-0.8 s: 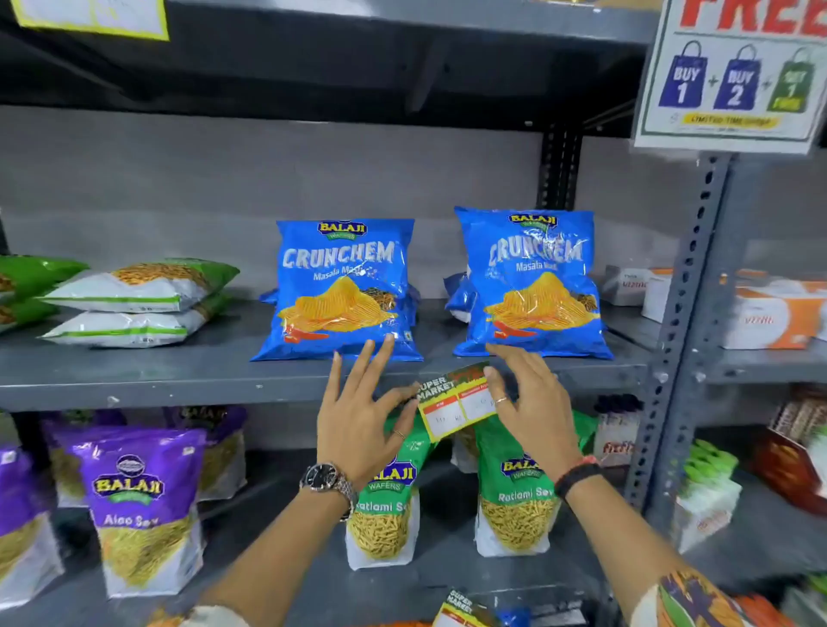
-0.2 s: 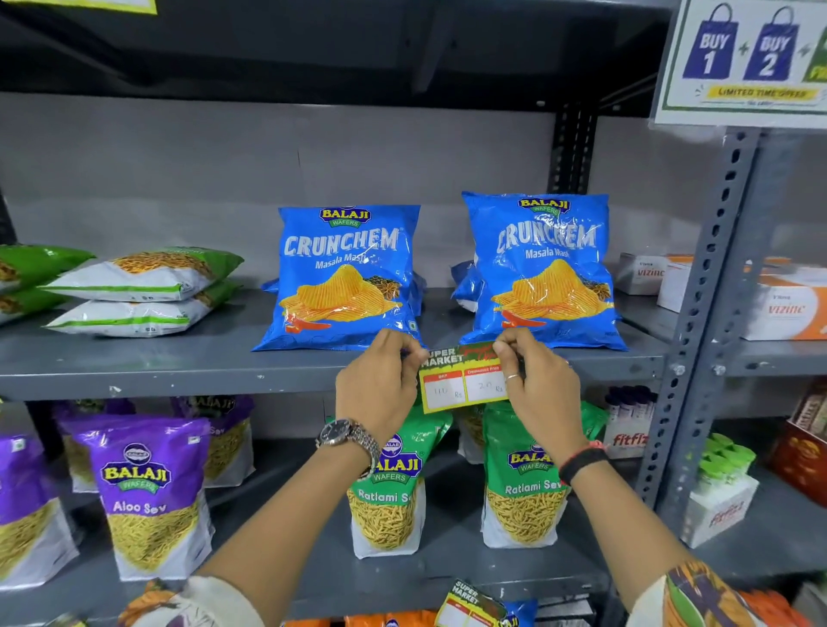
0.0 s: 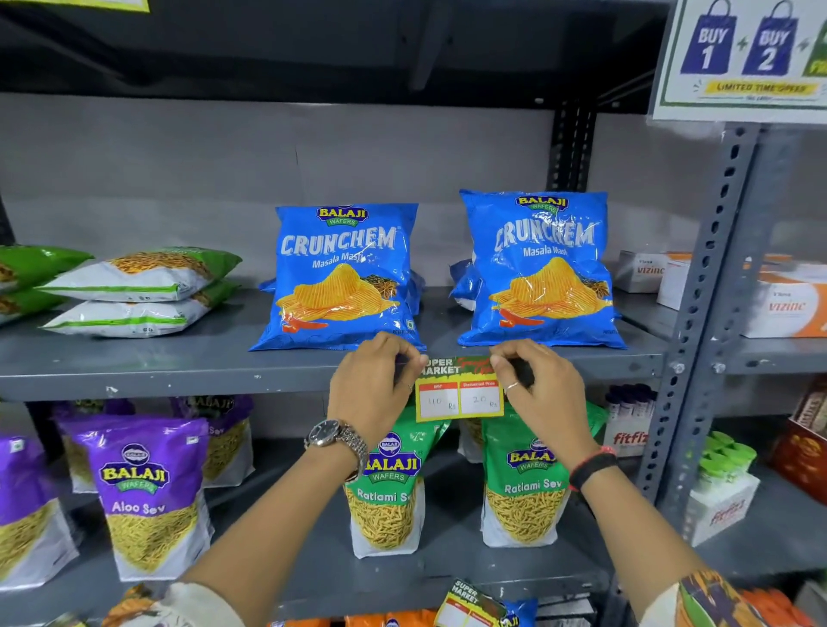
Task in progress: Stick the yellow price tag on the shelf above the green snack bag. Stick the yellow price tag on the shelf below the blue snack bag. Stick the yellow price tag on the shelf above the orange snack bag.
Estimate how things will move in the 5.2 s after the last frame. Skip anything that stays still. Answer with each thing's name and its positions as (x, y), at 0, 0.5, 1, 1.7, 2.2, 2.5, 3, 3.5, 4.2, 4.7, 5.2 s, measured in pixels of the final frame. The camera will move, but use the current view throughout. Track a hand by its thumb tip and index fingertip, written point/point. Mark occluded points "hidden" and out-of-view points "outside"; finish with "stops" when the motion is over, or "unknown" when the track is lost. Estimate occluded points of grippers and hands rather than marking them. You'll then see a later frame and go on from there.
yellow price tag: (470, 608) (470, 608) (470, 608) (470, 608) (472, 614) (473, 612) outside (473, 614) stops
left hand: (424, 354)/(413, 365) (419, 371)/(410, 374) (424, 363)/(405, 359) (442, 553)/(446, 533) (459, 589)/(455, 585) (456, 577)/(452, 579) (442, 615)/(438, 617) (444, 597)/(436, 602) (384, 585)/(389, 577) (75, 618)/(88, 606) outside
right hand: (496, 357)/(495, 362) (491, 374)/(491, 375) (474, 365)/(494, 349) (533, 515)/(533, 505) (500, 617)/(509, 619) (508, 605)/(509, 615) (500, 607)/(505, 614) (502, 590)/(506, 596) (498, 579)/(493, 564) (208, 616)/(215, 607) (63, 625)/(74, 611)

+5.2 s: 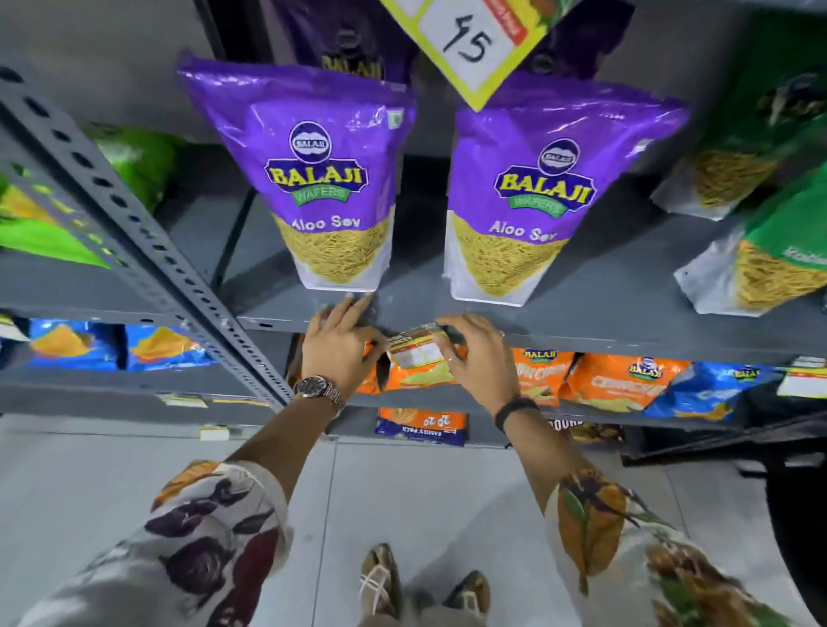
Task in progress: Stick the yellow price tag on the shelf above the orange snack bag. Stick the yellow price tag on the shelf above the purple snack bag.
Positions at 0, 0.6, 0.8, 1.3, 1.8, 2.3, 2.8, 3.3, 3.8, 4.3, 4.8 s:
yellow price tag: (416, 346) (410, 348) (407, 348) (402, 367) (405, 351) (404, 351) (392, 375) stops
yellow price tag marked 99/45: (476, 36) (476, 36) (476, 36) (476, 36) (476, 36) (476, 36) (476, 36) outside outside (458, 39) outside
left hand: (382, 346)/(376, 344) (379, 351)/(368, 349) (375, 341)/(367, 340) (374, 350)/(367, 348) (378, 332)/(372, 328) (386, 331)/(373, 322) (368, 208)/(370, 189) outside outside outside outside
right hand: (441, 335)/(440, 324) (440, 330)/(432, 327) (446, 328)/(436, 326) (445, 353)/(444, 356) (448, 342)/(445, 343) (422, 330)/(450, 312) (506, 210)/(519, 210) outside/(583, 2) outside outside outside

